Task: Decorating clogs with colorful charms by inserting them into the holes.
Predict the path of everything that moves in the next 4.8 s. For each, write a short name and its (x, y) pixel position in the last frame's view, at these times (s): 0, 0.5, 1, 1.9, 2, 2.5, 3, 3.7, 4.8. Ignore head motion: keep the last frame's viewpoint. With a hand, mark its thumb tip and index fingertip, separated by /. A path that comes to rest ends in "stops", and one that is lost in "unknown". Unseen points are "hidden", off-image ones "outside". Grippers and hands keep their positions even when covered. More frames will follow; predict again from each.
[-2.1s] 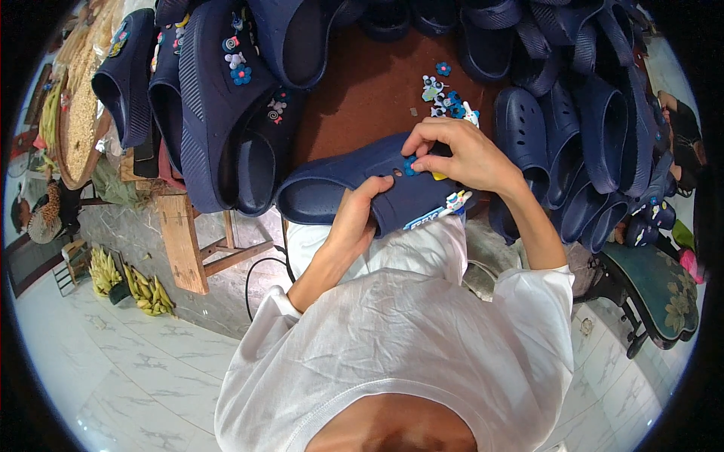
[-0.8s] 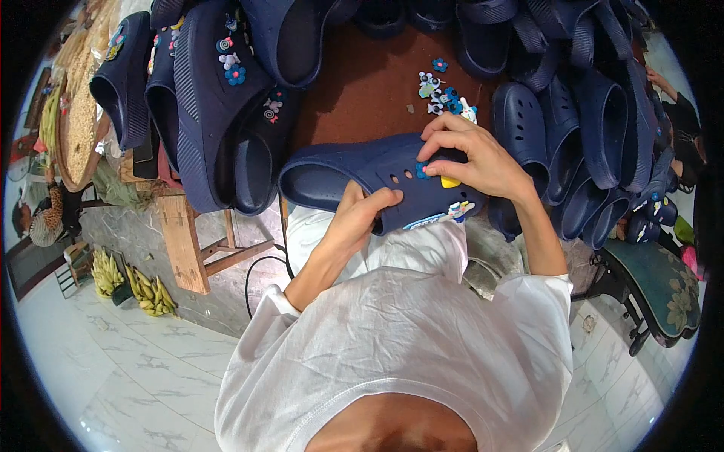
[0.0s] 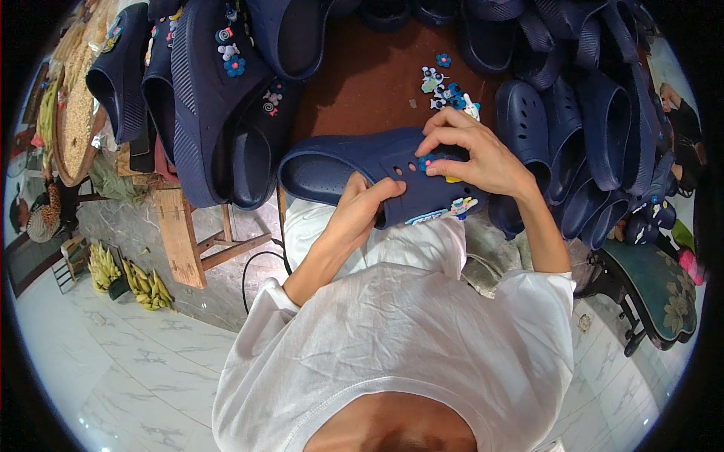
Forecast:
blue flower charm: (425, 164) (410, 172) hidden hidden hidden hidden (402, 171) (393, 163) (394, 165)
pale green charm: (430, 84) (430, 84) (430, 84) (430, 84) (430, 84) (430, 84) (430, 84) (428, 85) (420, 152)
left hand: (401, 185)/(408, 166) (409, 188)/(409, 172) (405, 179)/(406, 171) (400, 176)/(399, 161) (398, 174)/(397, 159) (397, 176)/(399, 160) (391, 166)/(398, 163) (384, 157)/(390, 156) (386, 157)/(400, 156)
right hand: (431, 174)/(427, 154) (416, 170)/(411, 160) (416, 177)/(405, 168) (459, 143)/(458, 127) (458, 138)/(455, 122) (429, 170)/(430, 153) (416, 191)/(414, 170) (438, 87)/(442, 81) (424, 149)/(423, 142)

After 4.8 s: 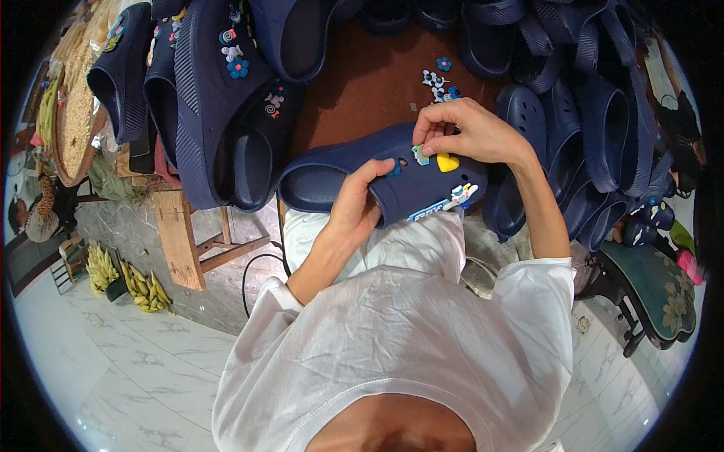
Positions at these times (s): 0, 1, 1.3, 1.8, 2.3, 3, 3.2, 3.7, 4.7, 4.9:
navy clog with yellow heart charm: (382, 174) (381, 175) (383, 174) (383, 181) stops
blue flower charm: (395, 168) (398, 172) (399, 173) (402, 180) (404, 186) (401, 197) (399, 197) (399, 199) (404, 195) (400, 192)
pale green charm: (421, 155) (421, 164) (423, 163) (426, 171) (427, 174) (425, 182) (425, 181) (424, 183) hidden hidden
white bunny charm: hidden hidden hidden hidden (437, 107) (437, 107) (437, 107) (437, 107) (420, 183) (415, 186)
left hand: (387, 160)/(400, 160) (391, 164)/(401, 161) (393, 166)/(402, 162) (399, 175)/(404, 165) (400, 181)/(405, 173) (406, 184)/(403, 175) (404, 183)/(401, 174) (405, 184)/(401, 173) (405, 179)/(405, 171) (398, 173)/(402, 174)
right hand: (425, 152)/(423, 145) (425, 160)/(424, 150) (428, 160)/(426, 151) (430, 158)/(424, 158) (430, 172)/(426, 150) (449, 85)/(446, 73) (449, 83)/(446, 73) (463, 101)/(461, 92) (428, 184)/(428, 175) (422, 186)/(424, 175)

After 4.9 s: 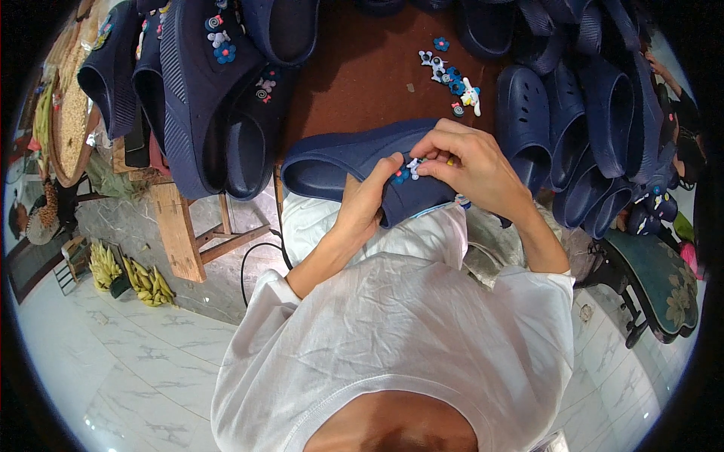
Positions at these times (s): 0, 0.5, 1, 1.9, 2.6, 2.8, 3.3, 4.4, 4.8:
navy clog with yellow heart charm: (382, 169) (382, 169) (381, 169) (378, 172) (383, 167) (388, 165) (389, 120) (359, 131) (357, 131)
blue flower charm: (399, 175) (406, 177) (405, 173) (405, 174) (405, 166) (408, 164) (359, 124) (324, 135) (317, 131)
pale green charm: hidden hidden hidden hidden (434, 162) (434, 155) (384, 97) (342, 108) (334, 106)
white bunny charm: (414, 168) (416, 169) (418, 167) (417, 168) (417, 164) (419, 159) (370, 112) (333, 123) (325, 120)
left hand: (396, 156)/(401, 157) (400, 158)/(404, 155) (396, 154)/(406, 156) (399, 155)/(404, 154) (414, 171)/(411, 153) (403, 155)/(407, 152) (344, 120)/(369, 110) (344, 142)/(349, 117) (329, 140)/(340, 113)
right hand: (422, 169)/(424, 158) (426, 169)/(433, 158) (429, 167)/(430, 155) (422, 173)/(419, 162) (432, 167)/(425, 151) (474, 133)/(468, 117) (495, 127)/(502, 107) (481, 73)/(472, 65) (461, 78)/(460, 72)

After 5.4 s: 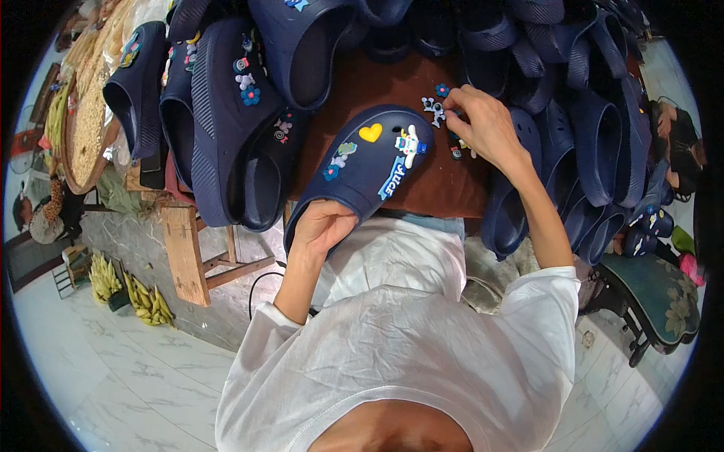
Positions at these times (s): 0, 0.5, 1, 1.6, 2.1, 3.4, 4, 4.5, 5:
navy clog with yellow heart charm: (360, 172) (359, 172) (361, 173) (360, 178) (363, 179) (367, 175) (404, 151) (506, 101) (607, 28)
blue flower charm: (330, 172) (334, 176) (346, 171) (354, 176) (349, 176) (348, 169) (365, 165) (466, 95) hidden
pale green charm: (346, 148) (346, 150) (359, 145) (368, 149) (365, 150) (365, 147) (378, 132) (489, 60) hidden
white bunny charm: (338, 160) (340, 163) (353, 158) (360, 164) (356, 164) (356, 158) (371, 150) (476, 78) hidden
small round dark charm: (448, 111) (429, 116) (407, 123) (420, 134) (414, 131) (417, 129) (433, 98) (555, 38) hidden
left hand: (343, 210)/(356, 174) (353, 160)/(366, 151) (358, 158)/(370, 150) (359, 164)/(371, 157) (362, 164)/(373, 158) (360, 158)/(369, 151) (352, 198)/(367, 181) (473, 185)/(486, 169) (382, 176)/(390, 163)
right hand: (450, 116)/(453, 109) (401, 118)/(404, 108) (411, 119)/(412, 114) (422, 136)/(421, 127) (420, 132)/(424, 114) (442, 132)/(434, 120) (372, 257)/(387, 212) (449, 203)/(474, 169) (629, 58)/(605, 46)

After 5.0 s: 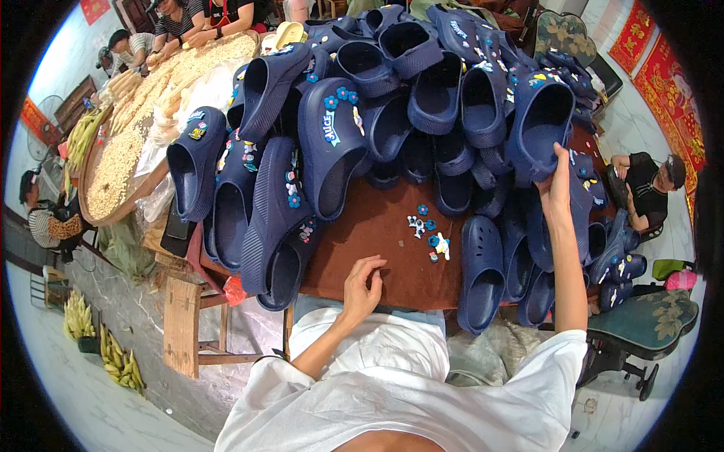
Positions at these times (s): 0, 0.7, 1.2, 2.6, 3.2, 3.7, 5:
navy clog with yellow heart charm: (540, 127) (537, 104) hidden hidden hidden hidden hidden
plain navy clog: (579, 206) (579, 206) hidden (392, 253) (376, 257) (377, 261) (374, 256)
pink and teal lollipop charm: (433, 257) (433, 257) (433, 257) (433, 257) (433, 257) (433, 257) (398, 240)
left hand: (376, 274)/(383, 264) (375, 273)/(382, 263) (374, 273)/(381, 263) (343, 263)/(347, 253) (368, 275)/(356, 244) (369, 281)/(355, 251) (390, 251)/(392, 255)
right hand: (556, 143)/(541, 142) (552, 119)/(545, 118) (564, 183)/(584, 172) (380, 309)/(392, 292) (428, 270)/(432, 260) (428, 281)/(430, 272) (402, 247)/(402, 239)

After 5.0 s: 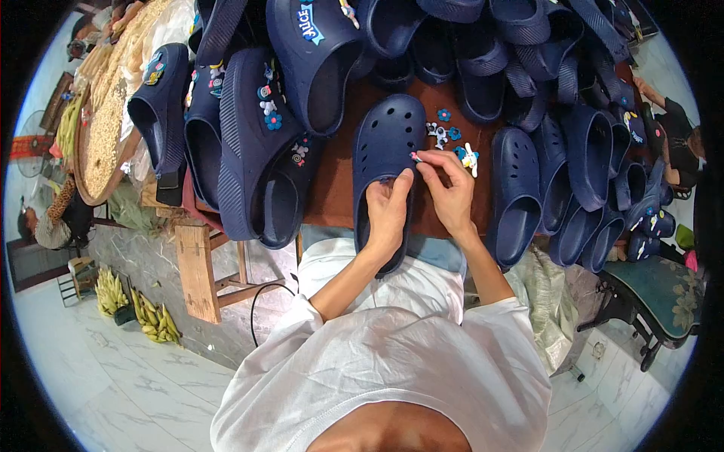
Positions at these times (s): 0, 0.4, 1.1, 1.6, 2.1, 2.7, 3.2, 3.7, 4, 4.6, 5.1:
plain navy clog: (387, 175) (385, 184) (381, 194) (383, 193) hidden hidden hidden (381, 195) stops
pink and teal lollipop charm: (415, 156) (405, 171) (408, 191) (410, 193) hidden hidden hidden (410, 192) stops
white bunny charm: (440, 138) (440, 138) (440, 138) (440, 138) (440, 138) (440, 138) (423, 170) (409, 173) (413, 172) (413, 174) (407, 181)
left hand: (406, 171)/(410, 174) (393, 186)/(398, 190) (398, 207)/(403, 205) (377, 207)/(383, 202) unknown
right hand: (421, 165)/(421, 155) (415, 178)/(413, 168) (410, 197)/(408, 186) (460, 158)/(458, 148) (441, 150)/(446, 137) (441, 144)/(443, 134) (429, 176)/(429, 169) (415, 184)/(414, 176) (416, 183)/(419, 180) (416, 185)/(417, 171) (415, 184)/(411, 175)

